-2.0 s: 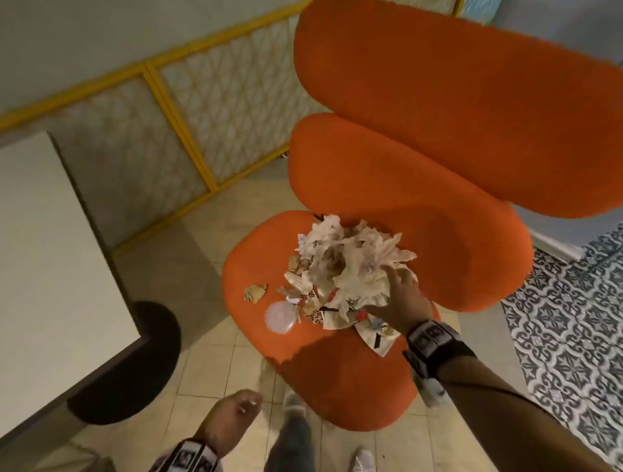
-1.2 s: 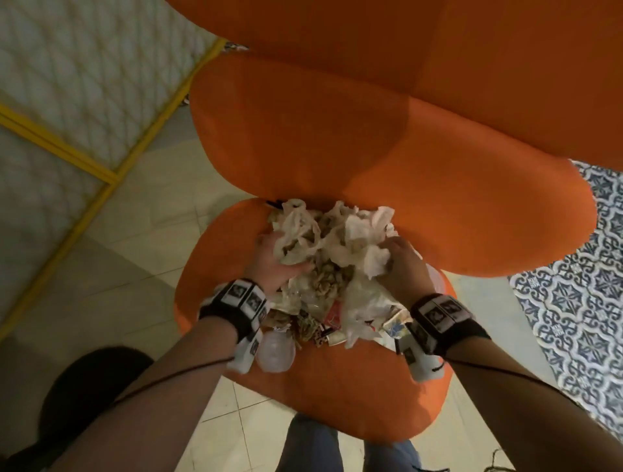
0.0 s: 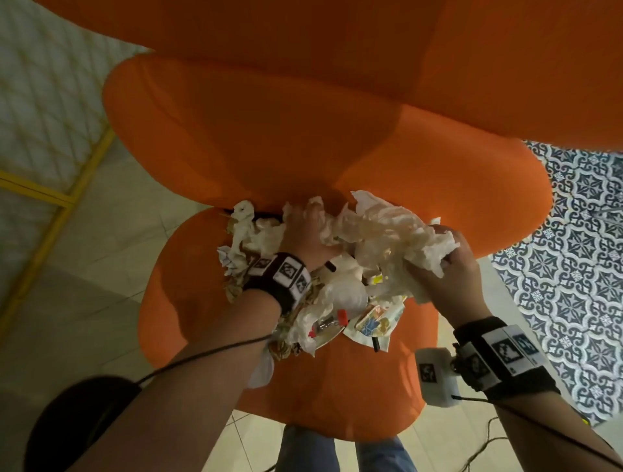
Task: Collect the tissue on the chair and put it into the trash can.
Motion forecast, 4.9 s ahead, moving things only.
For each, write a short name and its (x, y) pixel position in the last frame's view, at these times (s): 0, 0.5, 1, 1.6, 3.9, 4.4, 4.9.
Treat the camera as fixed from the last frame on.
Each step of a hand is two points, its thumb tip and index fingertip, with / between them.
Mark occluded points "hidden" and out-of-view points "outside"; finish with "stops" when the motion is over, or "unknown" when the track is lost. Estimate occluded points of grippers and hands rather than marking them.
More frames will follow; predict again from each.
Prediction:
bunch of white tissues: (389, 238) (392, 235) (365, 235) (398, 252) hidden hidden outside
left hand: (343, 243)/(323, 209) (297, 213)/(291, 195) (258, 234)/(249, 230) (345, 327)/(323, 294) unknown
right hand: (406, 259)/(417, 235) (400, 258)/(411, 240) (377, 251)/(387, 231) (420, 259)/(426, 252) unknown

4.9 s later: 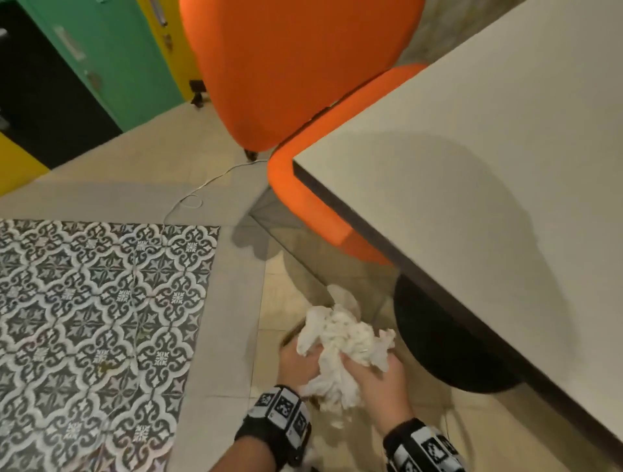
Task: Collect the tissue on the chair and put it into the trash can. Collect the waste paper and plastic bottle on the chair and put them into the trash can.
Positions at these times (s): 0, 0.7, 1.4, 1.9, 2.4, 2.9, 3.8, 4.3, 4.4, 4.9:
bunch of white tissues: (341, 350) (329, 359) outside hidden hidden hidden hidden hidden hidden hidden
left hand: (321, 345)/(322, 340) (317, 373)/(324, 364) outside outside outside outside outside outside unknown
right hand: (337, 362)/(345, 340) (336, 381)/(346, 360) unknown

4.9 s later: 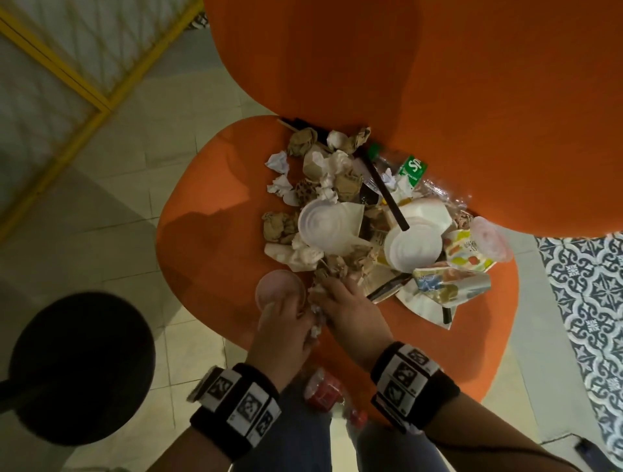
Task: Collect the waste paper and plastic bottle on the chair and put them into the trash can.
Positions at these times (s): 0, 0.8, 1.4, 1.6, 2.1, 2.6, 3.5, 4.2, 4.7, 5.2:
clear bottle with red label: (323, 389) (334, 392) (301, 304) (253, 242) (263, 190) (261, 201) stops
small white and brown paper wad: (315, 326) (315, 378) (279, 291) (235, 233) (260, 212) (314, 259) (291, 243) (203, 441) outside outside
crumpled brown paper bunch: (333, 270) (335, 259) (344, 247) (353, 237) (368, 238) (334, 264) (345, 270) (272, 433) outside outside
left hand: (320, 332)/(323, 307) (316, 402)/(334, 360) (298, 334)/(298, 290) (262, 265)/(245, 229) (271, 221)/(259, 210) (310, 267)/(314, 245) (309, 252)/(298, 241) (206, 466)/(211, 452) outside outside
right hand: (323, 326)/(312, 301) (325, 311)/(310, 296) (348, 254)/(352, 242) (352, 238)/(359, 228) (360, 226)/(365, 231) (327, 274)/(334, 259) (347, 264)/(354, 242) (259, 424)/(254, 414) outside outside

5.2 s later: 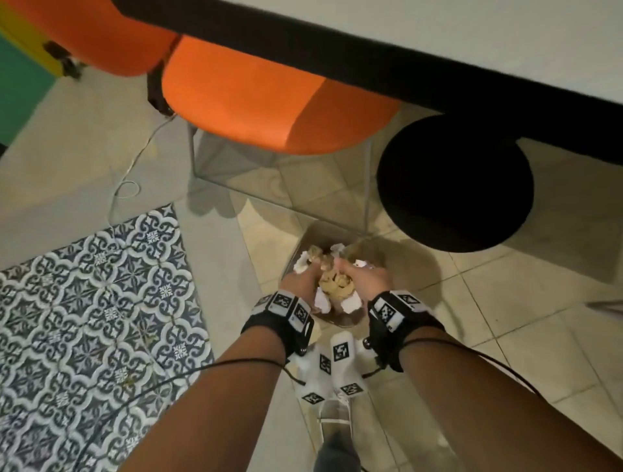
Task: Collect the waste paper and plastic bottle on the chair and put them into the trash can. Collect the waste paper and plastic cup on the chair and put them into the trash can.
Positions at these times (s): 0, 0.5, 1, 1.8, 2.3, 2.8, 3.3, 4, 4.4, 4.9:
crumpled brown paper bunch: (339, 284) (384, 292) hidden hidden hidden hidden hidden hidden hidden hidden
left hand: (324, 255)/(318, 278) (388, 263)/(383, 276) outside outside outside outside outside outside outside outside
right hand: (332, 257)/(349, 274) (419, 265)/(402, 279) outside outside outside outside outside outside outside unknown

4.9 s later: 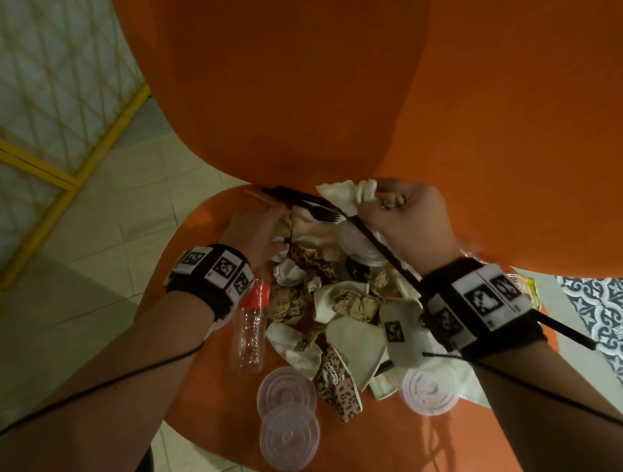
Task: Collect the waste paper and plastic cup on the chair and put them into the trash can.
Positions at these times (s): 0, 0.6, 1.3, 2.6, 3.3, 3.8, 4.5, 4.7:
handful of brown paper balls: (282, 229) hidden hidden hidden (326, 262) (349, 254) (352, 250) (332, 240)
handful of crumpled white paper: (352, 195) hidden hidden (380, 251) hidden hidden (446, 286) (472, 294)
left hand: (288, 244)/(289, 211) (308, 321)/(301, 278) (304, 317)/(307, 282) (323, 287)/(302, 265) (331, 270)/(323, 244) (345, 263)/(342, 234) (350, 255)/(345, 233) (342, 249)/(329, 235)
right hand: (360, 199)/(359, 192) (346, 314)/(350, 298) (345, 311)/(355, 283) (381, 262)/(383, 247) (387, 302)/(392, 289) (381, 282)/(379, 273) (423, 286)/(432, 277) (452, 292)/(461, 286)

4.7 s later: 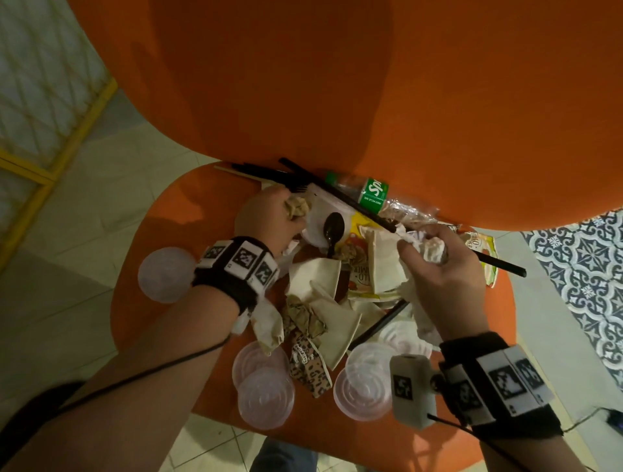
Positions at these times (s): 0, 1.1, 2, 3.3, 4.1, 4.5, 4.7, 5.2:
handful of brown paper balls: (297, 206) (311, 321) (238, 288) (173, 323) (168, 407) outside outside outside
handful of crumpled white paper: (426, 247) hidden (374, 253) (322, 297) (308, 384) outside outside outside
left hand: (307, 215)/(294, 202) (323, 328)/(312, 307) (258, 288)/(243, 285) (194, 324)/(176, 316) (197, 396)/(169, 388) outside outside outside
right hand: (403, 243)/(412, 237) (334, 264)/(338, 248) (356, 250)/(367, 239) (303, 303)/(310, 285) (282, 393)/(280, 380) outside outside outside

